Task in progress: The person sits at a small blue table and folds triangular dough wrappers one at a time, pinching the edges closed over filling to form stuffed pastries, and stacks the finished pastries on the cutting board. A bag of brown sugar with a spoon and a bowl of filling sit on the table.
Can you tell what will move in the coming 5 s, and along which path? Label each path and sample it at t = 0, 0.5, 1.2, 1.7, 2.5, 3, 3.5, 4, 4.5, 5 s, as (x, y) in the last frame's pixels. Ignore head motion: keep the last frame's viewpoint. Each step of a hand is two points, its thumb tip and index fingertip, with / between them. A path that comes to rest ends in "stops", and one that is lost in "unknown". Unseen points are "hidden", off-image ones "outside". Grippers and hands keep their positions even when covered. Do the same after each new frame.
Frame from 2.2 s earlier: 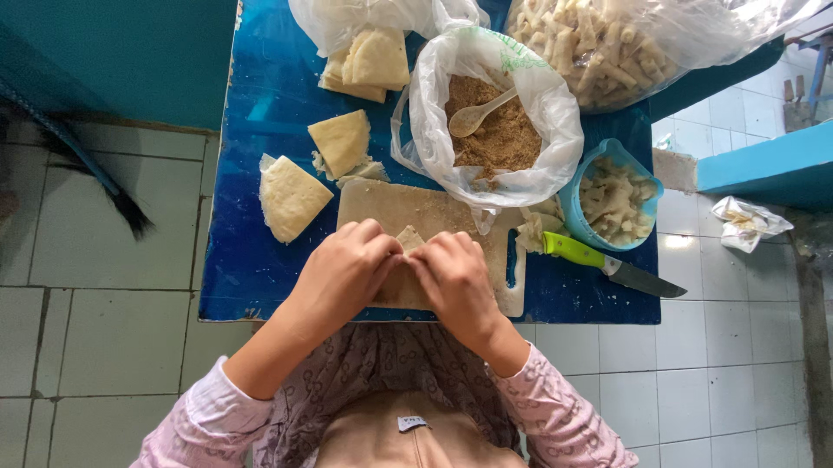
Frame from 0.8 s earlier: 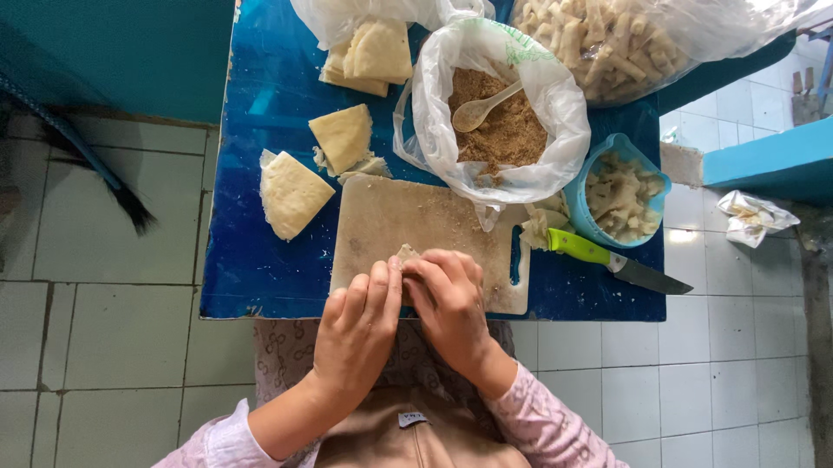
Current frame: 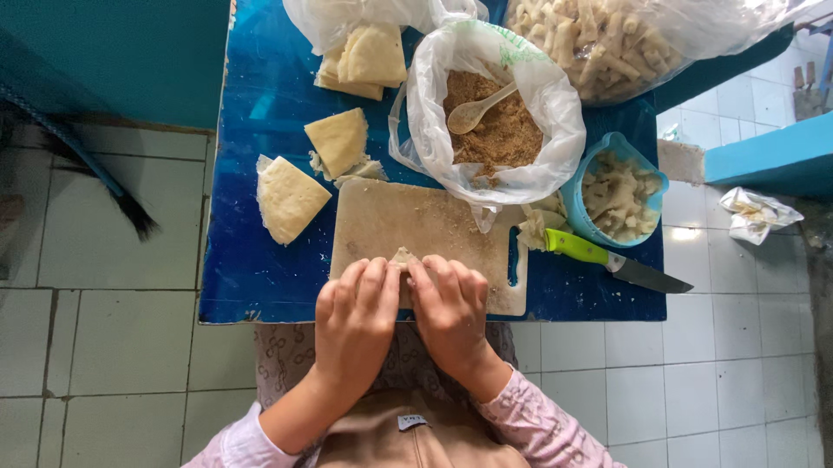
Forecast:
small rolled pastry: (402, 261) (401, 264) (419, 206) hidden hidden hidden hidden hidden hidden hidden
triangular dough wrapper: hidden hidden hidden hidden (357, 140) (427, 198) (406, 250) (386, 218) (404, 210) (390, 236)
folded dough wrapper piece: hidden hidden hidden hidden hidden (312, 197) (373, 247) (334, 216) (291, 182) (307, 199)
left hand: (386, 293)/(389, 262) (372, 278)/(383, 237) (327, 237)/(302, 197) (339, 240)/(310, 199) (351, 158)/(370, 131) (299, 198)/(321, 182) (377, 246)/(382, 238) (366, 217)/(360, 210) (337, 202)/(328, 174) (361, 271)/(381, 241)
right hand: (415, 284)/(414, 261) (404, 272)/(403, 247) (427, 211)/(435, 200) (460, 86)/(471, 62) (362, 163)/(358, 152) (458, 192)/(456, 190) (446, 237)/(433, 231) (401, 206)/(399, 201) (422, 203)/(410, 194) (384, 267)/(386, 254)

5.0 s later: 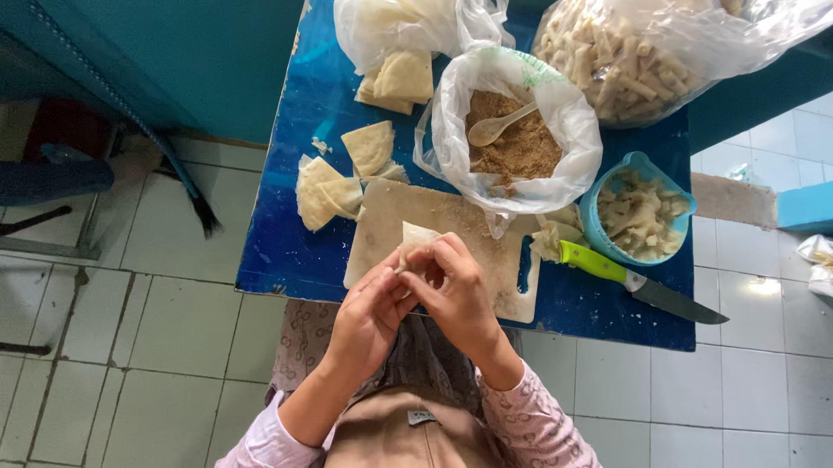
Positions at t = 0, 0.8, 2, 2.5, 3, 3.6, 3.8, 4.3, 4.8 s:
triangular dough wrapper: (416, 243) (418, 262) (398, 258) (401, 320) (442, 329) (430, 338) (441, 349) (446, 358) (457, 338)
left hand: (387, 273)/(409, 249) (405, 285)/(399, 273) (394, 295)/(396, 281) (368, 308)/(382, 312) (413, 326)/(422, 313) (417, 338)/(428, 325) (425, 342)/(435, 330) (431, 345)/(441, 339) (446, 357)/(451, 335)
right hand: (407, 271)/(411, 259) (430, 283)/(423, 281) (412, 286)/(410, 277) (429, 314)/(426, 307) (472, 326)/(484, 301) (439, 343)/(440, 335) (459, 340)/(454, 338) (462, 348)/(456, 344) (470, 343)/(472, 329)

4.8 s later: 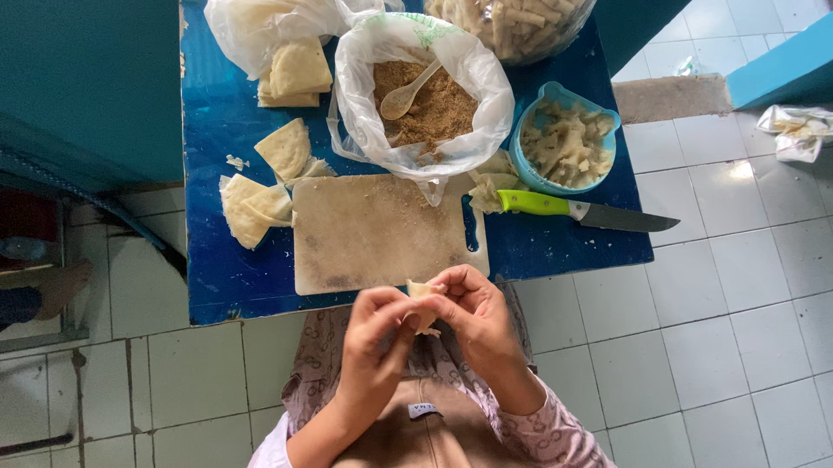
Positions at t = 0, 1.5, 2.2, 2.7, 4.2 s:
triangular dough wrapper: (422, 299) (403, 307) (380, 284) (353, 200) (331, 197)
stack of triangular dough wrappers: (284, 148) (284, 148) (284, 148) (284, 148) (312, 147)
left hand: (414, 320)/(413, 298) (390, 308)/(396, 305) (360, 274)/(369, 263) (333, 209)/(328, 198) (286, 197)/(268, 146)
right hand: (436, 300)/(436, 287) (410, 310)/(409, 311) (399, 256)/(380, 252) (363, 189)/(366, 172) (332, 147)/(334, 151)

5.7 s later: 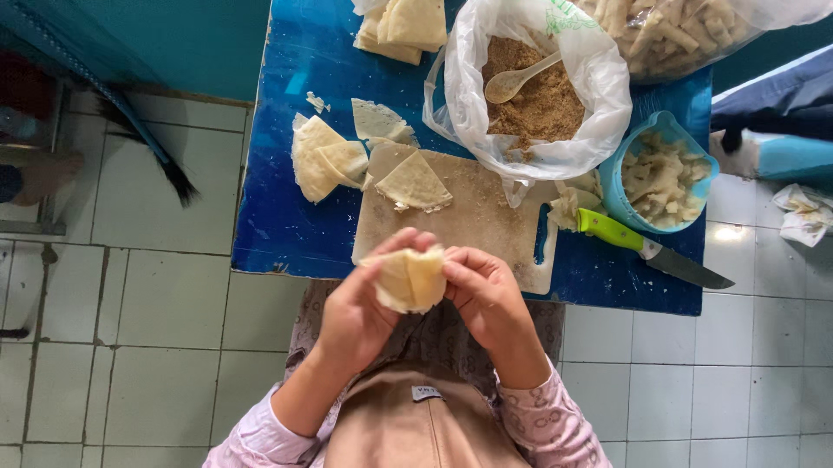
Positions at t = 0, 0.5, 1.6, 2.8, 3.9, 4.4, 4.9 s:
stack of triangular dough wrappers: (410, 279) (401, 275) (372, 321) (308, 222) (291, 238) (284, 279) (402, 299)
thin triangular dough wrapper: hidden hidden (407, 270) (514, 248) (482, 275) (470, 218) (482, 222)
thin triangular dough wrapper: hidden hidden hidden (337, 217) (342, 238) (331, 290) (455, 316)
left hand: (373, 261)/(407, 233) (414, 282)/(420, 260) (391, 288)/(405, 275) (317, 216)/(314, 196) (318, 219)/(315, 209) (316, 256)/(314, 245) (429, 278)/(431, 267)
right hand: (450, 265)/(441, 265) (437, 282)/(431, 280) (412, 297)/(415, 277) (548, 232)/(545, 229) (498, 261)/(501, 256) (487, 213)/(495, 210) (513, 236)/(520, 222)

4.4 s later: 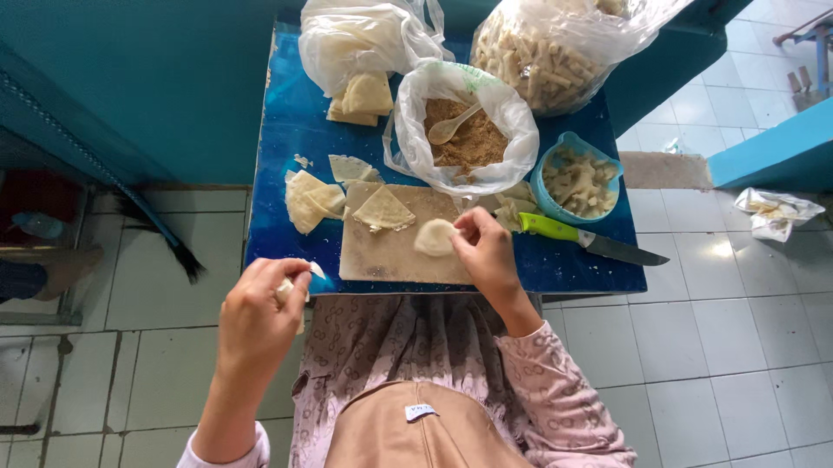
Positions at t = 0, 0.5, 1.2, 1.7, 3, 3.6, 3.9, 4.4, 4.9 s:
stack of triangular dough wrappers: (282, 290) (378, 296) (406, 279) (421, 254) (366, 282) (338, 295) (370, 308) (361, 289) (364, 242)
thin triangular dough wrapper: (315, 272) (410, 284) (449, 268) (448, 252) (434, 231) stops
thin triangular dough wrapper: hidden hidden hidden hidden (394, 251) (422, 257) (387, 268) (390, 259) (383, 223)
left hand: (307, 273)/(306, 266) (401, 280)/(403, 273) (425, 268)/(423, 245) (431, 256)/(420, 246) (395, 281)/(385, 244) (335, 268)/(362, 265) (384, 282)/(395, 272) (377, 264)/(372, 258) (374, 228)/(362, 222)
right hand: (451, 234)/(457, 229) (472, 246)/(476, 233) (463, 269)/(464, 262) (463, 260)/(465, 254) (406, 271)/(402, 268) (441, 254)/(437, 250) (402, 303)/(396, 290) (408, 253)/(404, 246) (402, 224)/(405, 210)

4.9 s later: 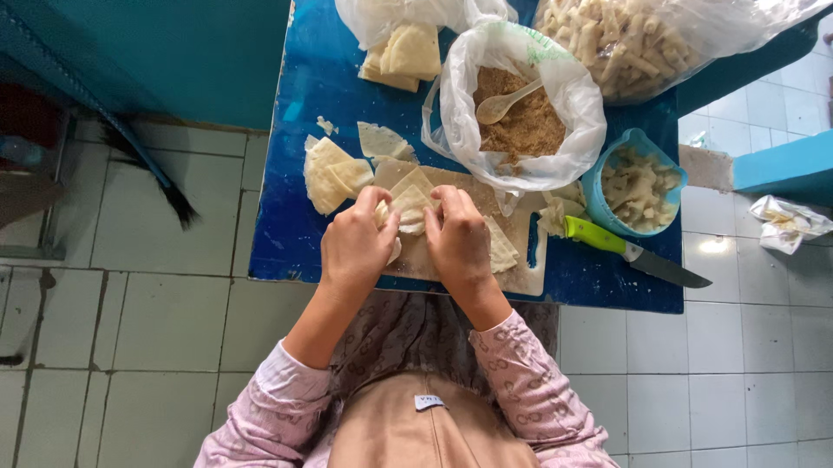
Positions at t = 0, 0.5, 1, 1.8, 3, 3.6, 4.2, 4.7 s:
stack of triangular dough wrappers: (385, 225) (343, 242) (364, 273) (365, 275) (298, 266) (377, 298) (381, 248) (391, 223)
thin triangular dough wrapper: hidden (385, 258) (404, 271) (400, 259) (429, 237) (396, 267) (416, 243) (411, 221)
left hand: (399, 210)/(386, 202) (372, 239)/(374, 219) (389, 259)/(397, 257) (395, 267)/(397, 263) (289, 247)/(301, 243) (392, 277)/(398, 260) (400, 237)/(396, 224) (402, 221)/(388, 212)
right hand: (429, 209)/(434, 193) (404, 241)/(399, 238) (417, 245)/(415, 233) (413, 262)/(409, 257) (455, 238)/(450, 236) (416, 263)/(410, 254) (433, 235)/(438, 215) (429, 219)/(431, 200)

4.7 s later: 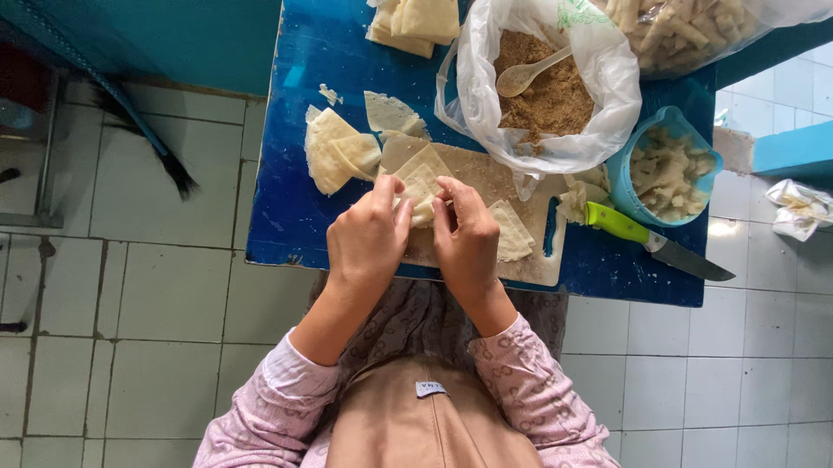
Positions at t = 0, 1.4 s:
right hand: (439, 200)/(442, 179) (433, 183)/(435, 180)

